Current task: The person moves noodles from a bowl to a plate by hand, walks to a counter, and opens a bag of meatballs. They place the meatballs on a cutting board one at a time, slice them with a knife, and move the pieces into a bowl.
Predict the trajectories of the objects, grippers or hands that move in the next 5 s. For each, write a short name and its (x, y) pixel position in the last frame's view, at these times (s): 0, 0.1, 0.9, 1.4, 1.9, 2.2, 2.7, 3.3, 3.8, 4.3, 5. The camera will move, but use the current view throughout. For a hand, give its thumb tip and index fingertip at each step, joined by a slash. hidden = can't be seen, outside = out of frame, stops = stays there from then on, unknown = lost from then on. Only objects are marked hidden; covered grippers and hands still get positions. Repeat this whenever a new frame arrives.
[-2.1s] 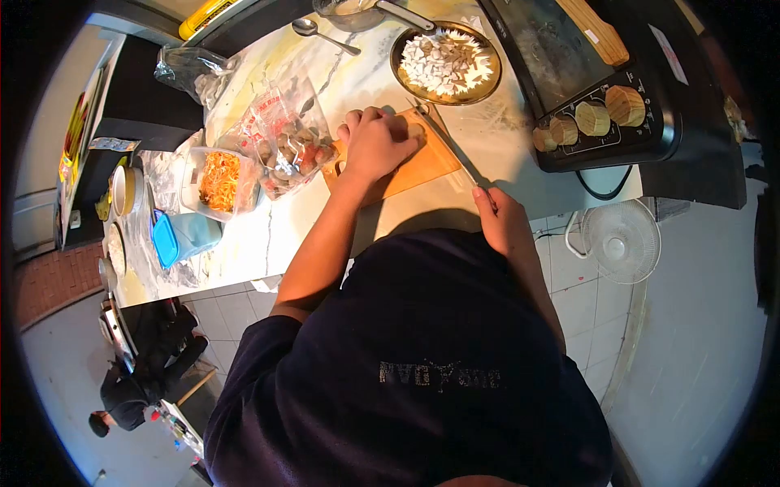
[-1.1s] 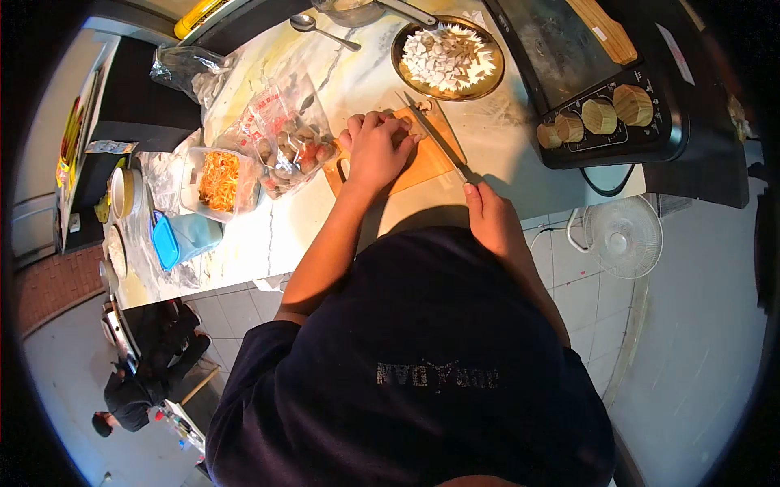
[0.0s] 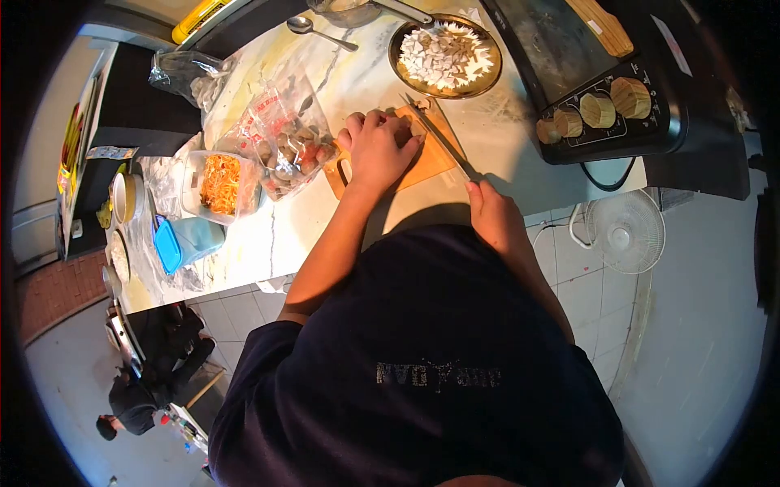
right hand: (470, 181)/(480, 196) (468, 181)/(477, 196) (464, 182)/(473, 195) (460, 181)/(470, 195) (462, 183)/(473, 195) (465, 190)/(477, 202) (459, 186)/(470, 200) stops

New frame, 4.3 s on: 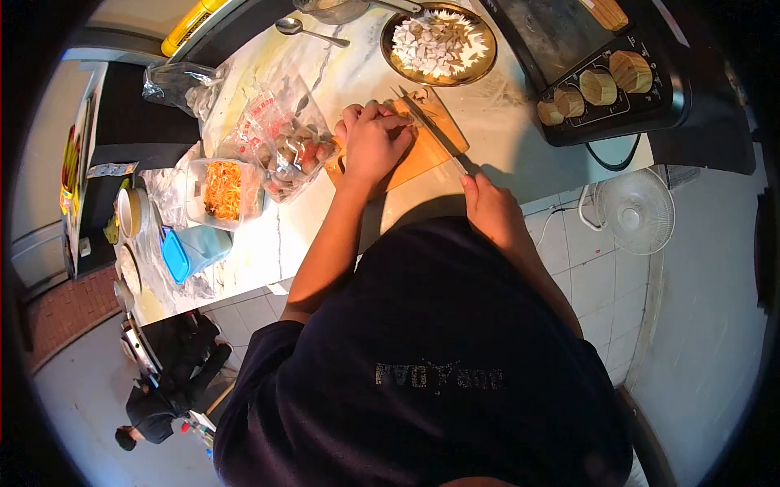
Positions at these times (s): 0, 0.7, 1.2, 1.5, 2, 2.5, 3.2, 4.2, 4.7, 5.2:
left hand: (409, 130)/(408, 119) (409, 130)/(408, 121) (408, 130)/(404, 120) (409, 131)/(405, 121) (409, 132)/(405, 122) (410, 131)/(406, 120) (409, 131)/(404, 124) (408, 137)/(413, 120) (394, 127)/(394, 105) (388, 113)/(389, 101)

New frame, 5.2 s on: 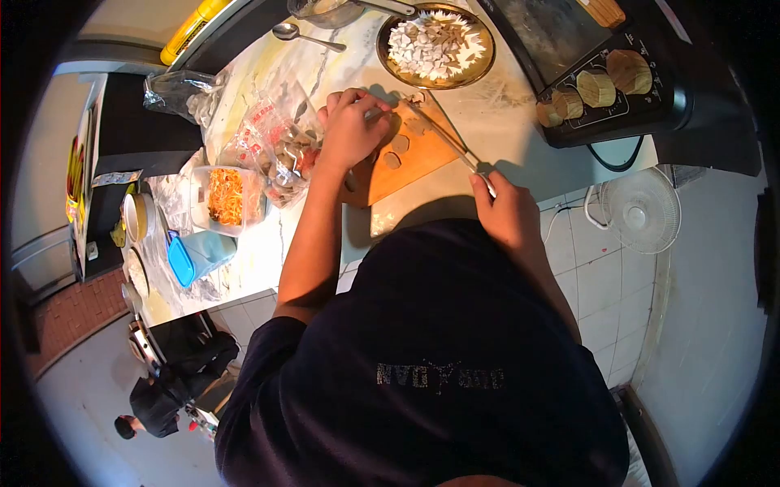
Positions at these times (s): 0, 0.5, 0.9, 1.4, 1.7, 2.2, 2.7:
long kitchen knife: (455, 145) (470, 139) stops
left hand: (385, 118)/(385, 106) (401, 135)/(418, 114) (407, 134)/(419, 113) (415, 133)/(414, 111) (415, 133)/(408, 114) (408, 126)/(405, 106) (408, 125)/(405, 110)
right hand: (476, 174)/(488, 186) (488, 170)/(500, 184) stops

